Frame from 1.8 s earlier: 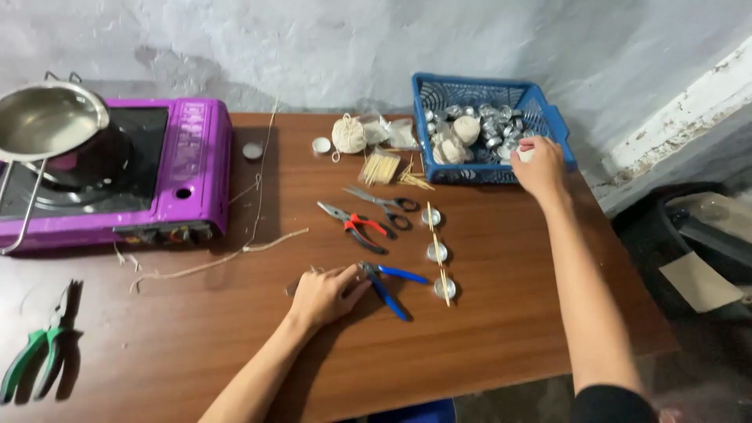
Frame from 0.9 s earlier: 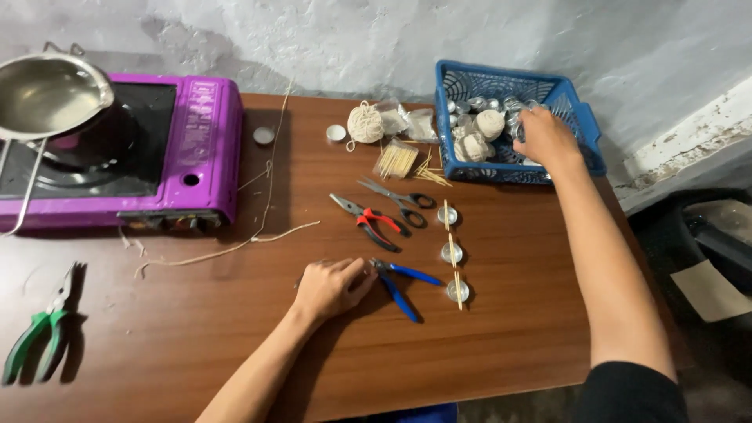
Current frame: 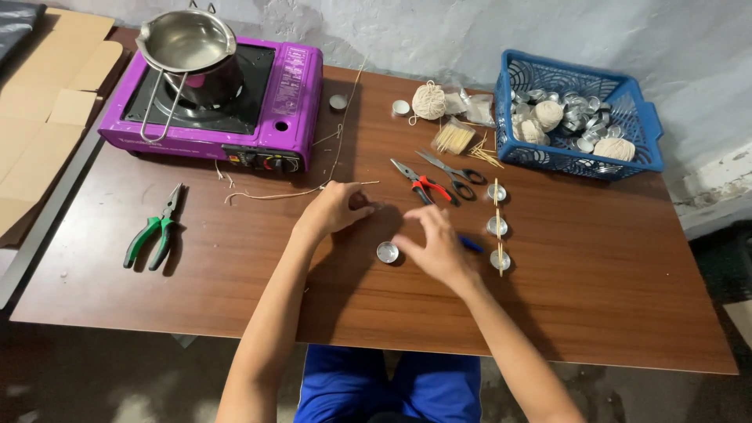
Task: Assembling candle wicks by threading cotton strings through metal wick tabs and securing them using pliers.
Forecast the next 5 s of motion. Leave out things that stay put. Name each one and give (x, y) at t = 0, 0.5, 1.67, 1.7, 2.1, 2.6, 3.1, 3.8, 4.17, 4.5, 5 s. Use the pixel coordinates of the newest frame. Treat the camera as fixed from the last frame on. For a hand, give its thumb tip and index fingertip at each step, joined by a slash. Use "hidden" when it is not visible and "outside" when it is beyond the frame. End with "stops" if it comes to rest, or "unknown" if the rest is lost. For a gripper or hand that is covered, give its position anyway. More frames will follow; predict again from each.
blue-handled wire cutters: (465, 242) (465, 242) (428, 218) (427, 216) (419, 213) (417, 214) (418, 215) (420, 217) (423, 212) (421, 217) (420, 221)
thin metal wire piece: (374, 206) (379, 196) (393, 196) stops
left hand: (370, 213)/(368, 202) (380, 208)/(383, 197) (390, 202)/(393, 192) (391, 202)/(393, 193) (391, 201)/(393, 192) (389, 200)/(394, 191) (389, 199)/(394, 190) (390, 201)/(392, 190) (391, 203)/(390, 192) (392, 206)/(387, 196) (395, 204)/(395, 189)
right hand: (395, 241)/(405, 220) (419, 214)/(432, 193) (429, 222)/(425, 236) (426, 221)/(422, 235) (419, 217)/(418, 230) (414, 220)/(415, 234) (415, 223)/(416, 237) (417, 223)/(418, 237) (418, 216)/(416, 230) (417, 223)/(418, 238) (414, 225)/(412, 239)

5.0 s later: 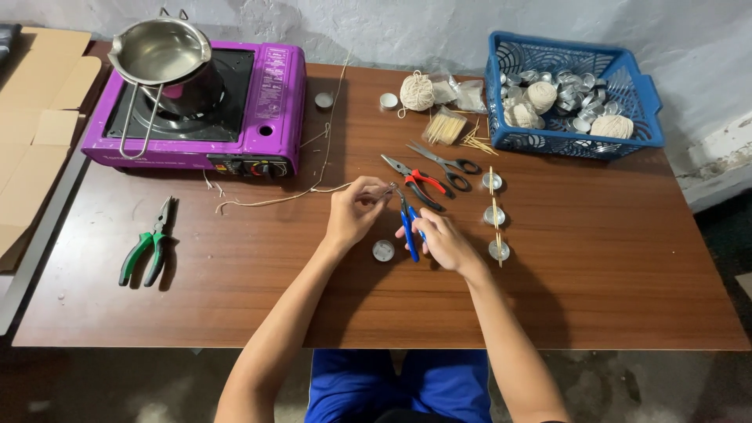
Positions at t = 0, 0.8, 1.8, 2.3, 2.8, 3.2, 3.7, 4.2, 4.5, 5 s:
blue-handled wire cutters: (410, 222) (415, 215) (405, 218) (403, 217) (401, 216) (402, 215) (405, 209) (411, 205) (413, 204) (403, 214)
right hand: (410, 221)/(409, 236) (416, 211)/(414, 224) (400, 210)/(397, 226) (396, 210)/(393, 225) (391, 208)/(396, 233) (390, 207)/(396, 232) (396, 203)/(404, 229) (404, 203)/(414, 226) (404, 203)/(412, 226) (391, 205)/(397, 234)

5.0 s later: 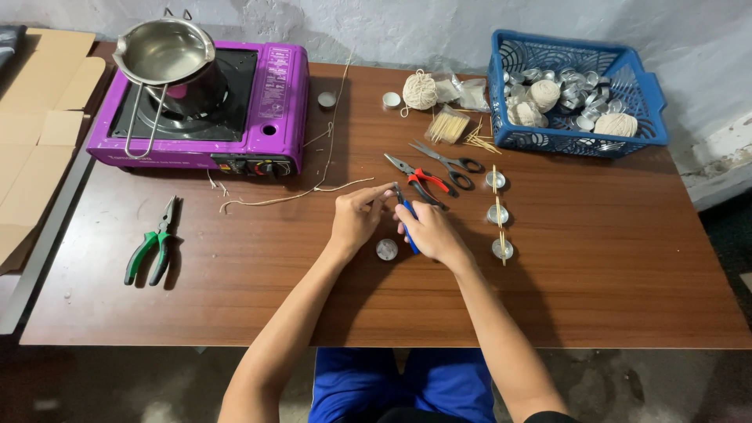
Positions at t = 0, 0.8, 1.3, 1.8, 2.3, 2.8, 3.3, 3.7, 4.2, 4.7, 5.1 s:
blue-handled wire cutters: (407, 213) (407, 205) (409, 202) (423, 221) (436, 234) (433, 237) (443, 241) stops
thin metal wire piece: (391, 189) (390, 188) (392, 188) (364, 175) (340, 164) stops
left hand: (391, 192)/(398, 186) (391, 191)/(396, 183) (388, 189)/(396, 185) (364, 187)/(364, 178) (369, 196)/(369, 187) (402, 220)/(399, 216) (403, 218)/(397, 211) (394, 207)/(385, 202) (390, 200)/(387, 198) (389, 201)/(382, 192) (380, 194)/(371, 187)
right hand: (395, 205)/(400, 233) (399, 202)/(413, 223) (402, 197)/(403, 226) (417, 222)/(433, 226) (426, 235)/(445, 234) (424, 239)/(449, 230) (415, 235)/(418, 222) (402, 217)/(407, 210) (403, 207)/(404, 208) (405, 204)/(404, 201) (439, 139)/(433, 141)

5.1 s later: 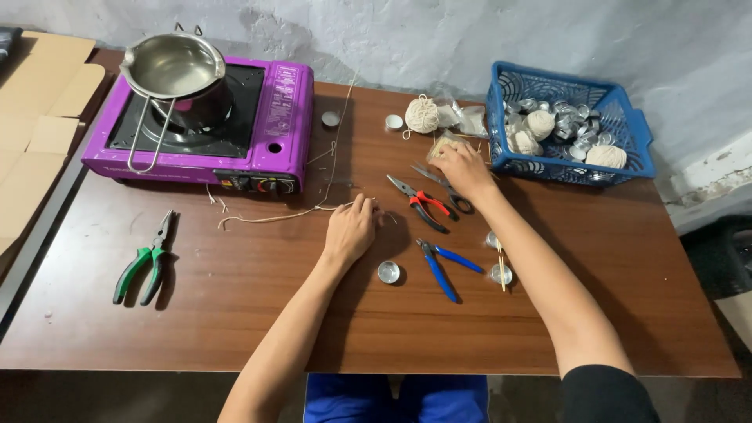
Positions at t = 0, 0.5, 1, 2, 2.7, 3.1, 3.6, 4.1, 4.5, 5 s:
black-handled scissors: (444, 183) (444, 183) (444, 183) (444, 183) (451, 181) (450, 196) (403, 221) (422, 223) (452, 180) (451, 180)
long cotton wick string: (294, 215) (294, 215) (294, 215) (294, 215) (308, 211) (309, 211) (307, 212) (295, 215) stops
left hand: (382, 214)/(373, 207) (384, 214)/(373, 210) (383, 213)/(372, 209) (361, 201)/(352, 198) (374, 198)/(377, 194) (376, 196)/(359, 195) (388, 205)/(371, 203) (368, 200)/(363, 198) (379, 217)/(375, 213) (378, 207)/(368, 203)
right hand: (440, 162)/(435, 164) (437, 156)/(438, 161) (431, 158)/(437, 159) (434, 218)/(429, 204) (464, 203)/(462, 182) (438, 223)/(435, 205) (390, 231)/(393, 241) (423, 240)/(416, 225) (463, 197)/(460, 178) (415, 232)/(405, 222)

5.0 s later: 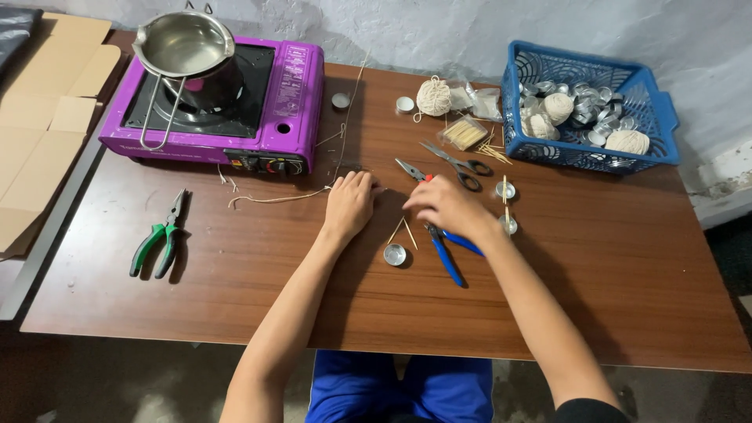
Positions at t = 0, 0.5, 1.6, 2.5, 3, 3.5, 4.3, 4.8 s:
pair of wooden toothpicks: (403, 231) (399, 230) (401, 199) (363, 194) (367, 197) (394, 209) (410, 216) (413, 218)
left hand: (384, 190)/(374, 187) (384, 192)/(376, 188) (404, 197)/(396, 201) (371, 190)/(367, 188) (374, 194)/(371, 191) (401, 208)/(397, 202) (416, 214)/(409, 204) (413, 217)/(408, 211)
right hand: (419, 217)/(410, 207) (409, 229)/(414, 222) (400, 211)/(400, 203) (397, 219)/(396, 208) (406, 221)/(409, 219) (412, 215)/(418, 212) (411, 217)/(411, 214) (407, 202)/(402, 200)

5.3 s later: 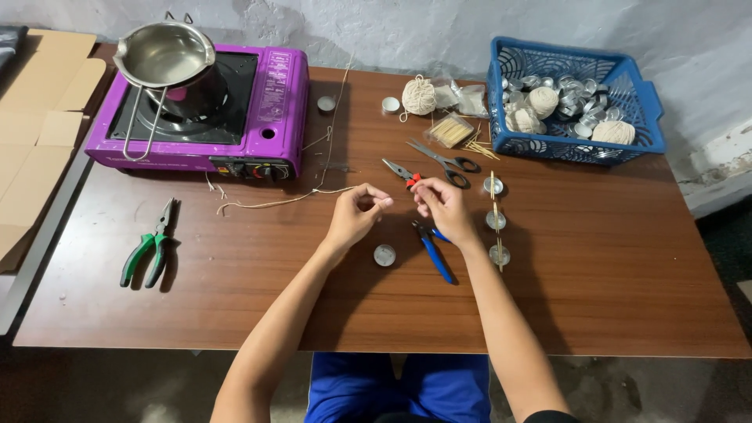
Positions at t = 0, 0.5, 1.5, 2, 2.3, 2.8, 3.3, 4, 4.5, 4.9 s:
pair of wooden toothpicks: (419, 194) (406, 200) stops
right hand: (420, 186)/(412, 188) (404, 198)/(402, 189) (402, 200)/(398, 196) (403, 203)/(398, 196) (403, 200)/(399, 194) (403, 200)/(394, 197) (404, 200)/(395, 199) (401, 200)/(398, 197) (405, 198)/(404, 198) (408, 201)/(408, 203)

